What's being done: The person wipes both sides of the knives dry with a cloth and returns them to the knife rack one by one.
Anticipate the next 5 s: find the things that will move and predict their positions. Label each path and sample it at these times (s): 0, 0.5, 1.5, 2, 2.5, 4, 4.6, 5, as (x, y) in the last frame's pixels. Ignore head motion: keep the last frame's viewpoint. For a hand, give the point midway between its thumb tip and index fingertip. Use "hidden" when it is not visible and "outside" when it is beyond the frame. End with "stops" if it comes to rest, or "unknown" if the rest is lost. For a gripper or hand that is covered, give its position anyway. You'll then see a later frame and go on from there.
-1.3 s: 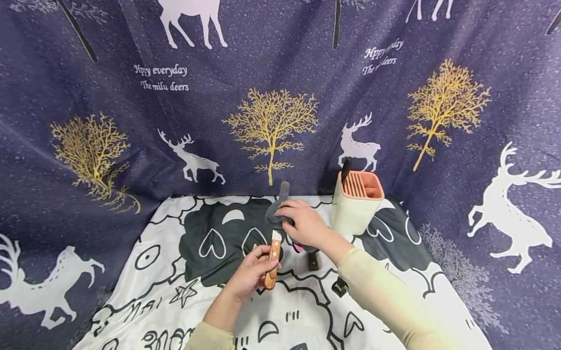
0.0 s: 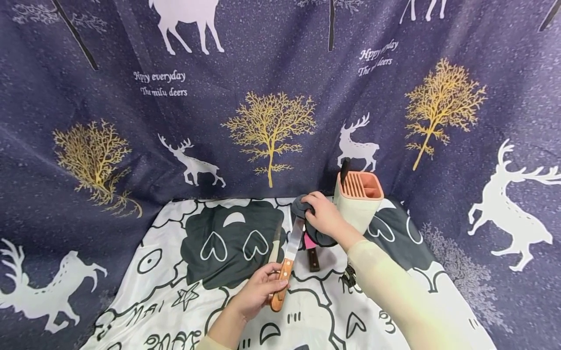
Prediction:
long knife with orange wooden handle: (292, 248) (289, 251) (279, 259) (282, 260) (285, 254) (298, 257) (286, 256) (279, 252)
dark gray and pink cloth: (309, 219) (317, 219) (288, 252) (291, 253) (298, 252) (316, 236) (321, 233) (308, 251)
right hand: (303, 206) (313, 202) (280, 248) (277, 249) (281, 237) (308, 215) (315, 211) (295, 234)

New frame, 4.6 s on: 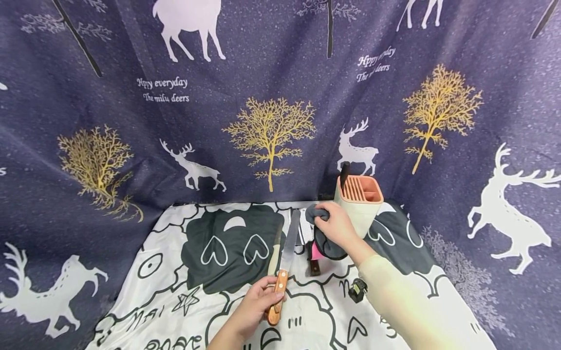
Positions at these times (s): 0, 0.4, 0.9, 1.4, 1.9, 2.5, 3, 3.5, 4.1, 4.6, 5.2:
long knife with orange wooden handle: (287, 260) (279, 255) (280, 267) (286, 263) (293, 260) (299, 260) (285, 253) (283, 260) (290, 255) stops
dark gray and pink cloth: (322, 236) (309, 254) (292, 265) (294, 255) (309, 244) (325, 237) (308, 249) (291, 254) (306, 234) (311, 229) (312, 229)
left hand: (284, 291) (278, 283) (281, 283) (284, 287) (287, 292) (290, 292) (284, 280) (283, 279) (286, 284) (291, 288) (283, 277)
right hand: (315, 215) (295, 237) (278, 256) (284, 248) (297, 229) (314, 216) (295, 233) (281, 248) (295, 216) (304, 210) (307, 209)

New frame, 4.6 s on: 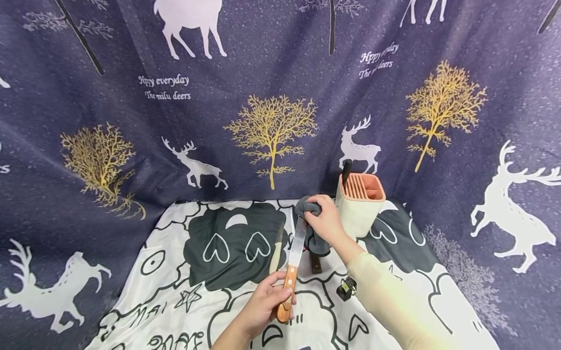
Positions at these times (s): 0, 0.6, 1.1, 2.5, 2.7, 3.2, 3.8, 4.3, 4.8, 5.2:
long knife with orange wooden handle: (295, 255) (294, 251) (275, 233) (274, 228) (273, 230) (278, 227) (287, 230) (278, 230) stops
dark gray and pink cloth: (313, 227) (313, 227) (306, 244) (292, 284) (293, 287) (310, 269) (296, 272) (295, 288) (294, 297) (306, 277)
left hand: (293, 286) (285, 275) (269, 253) (268, 240) (268, 241) (272, 242) (280, 252) (272, 244) (272, 245) (271, 249)
right hand: (306, 208) (308, 207) (296, 223) (275, 270) (277, 280) (294, 246) (283, 249) (278, 267) (278, 283) (288, 257)

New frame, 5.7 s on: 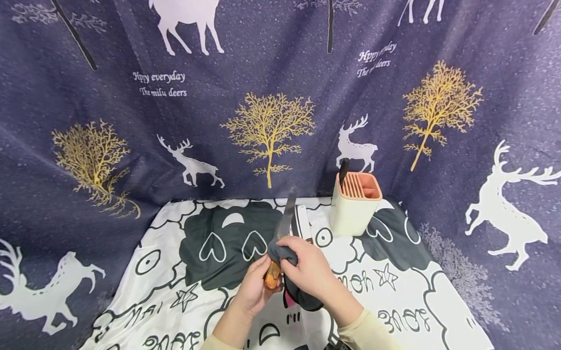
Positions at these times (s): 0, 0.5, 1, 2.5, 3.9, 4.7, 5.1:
long knife with orange wooden handle: (281, 235) (278, 236) (278, 236) (285, 245) (282, 255) (288, 244) (290, 250)
dark gray and pink cloth: (291, 275) (289, 288) (288, 295) (300, 285) (300, 260) (310, 225) (324, 224)
left hand: (275, 257) (271, 249) (269, 247) (278, 262) (279, 265) (279, 264) (278, 274)
right hand: (279, 254) (272, 270) (272, 283) (298, 249) (285, 249) (300, 213) (311, 206)

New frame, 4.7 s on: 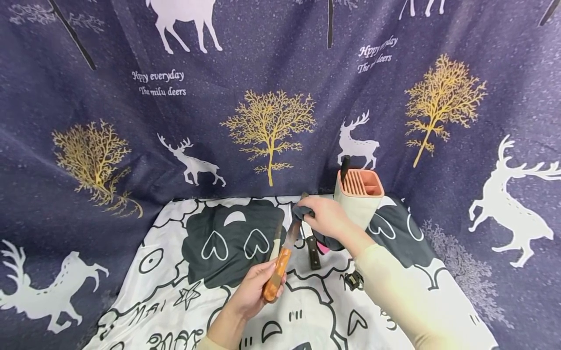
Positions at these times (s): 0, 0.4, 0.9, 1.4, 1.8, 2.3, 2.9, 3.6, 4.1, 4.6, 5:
long knife with orange wooden handle: (289, 242) (291, 248) (280, 241) (282, 249) (289, 246) (295, 254) (282, 237) (292, 246) (298, 250) (300, 252) (290, 249)
dark gray and pink cloth: (311, 224) (325, 222) (319, 240) (297, 253) (310, 243) (327, 237) (308, 248) (307, 248) (323, 237) (338, 226) (310, 248)
left hand: (280, 263) (279, 273) (271, 262) (276, 262) (280, 269) (284, 278) (274, 257) (286, 264) (288, 275) (287, 277) (282, 266)
right hand: (301, 212) (312, 204) (305, 220) (285, 241) (297, 227) (313, 216) (295, 233) (294, 233) (309, 215) (326, 204) (300, 234)

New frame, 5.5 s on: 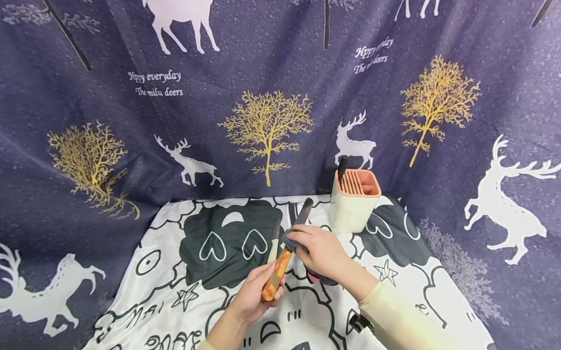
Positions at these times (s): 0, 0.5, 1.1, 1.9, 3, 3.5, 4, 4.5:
long knife with orange wooden handle: (288, 250) (294, 249) (302, 254) (288, 222) (274, 232) (272, 235) (282, 239) (274, 237)
dark gray and pink cloth: (301, 253) (319, 238) (343, 240) (304, 250) (288, 298) (305, 301) (290, 281) (290, 294)
left hand: (281, 265) (283, 273) (288, 277) (281, 249) (268, 247) (266, 250) (278, 259) (268, 253)
right hand: (291, 242) (308, 220) (331, 211) (290, 234) (270, 288) (279, 281) (275, 260) (271, 278)

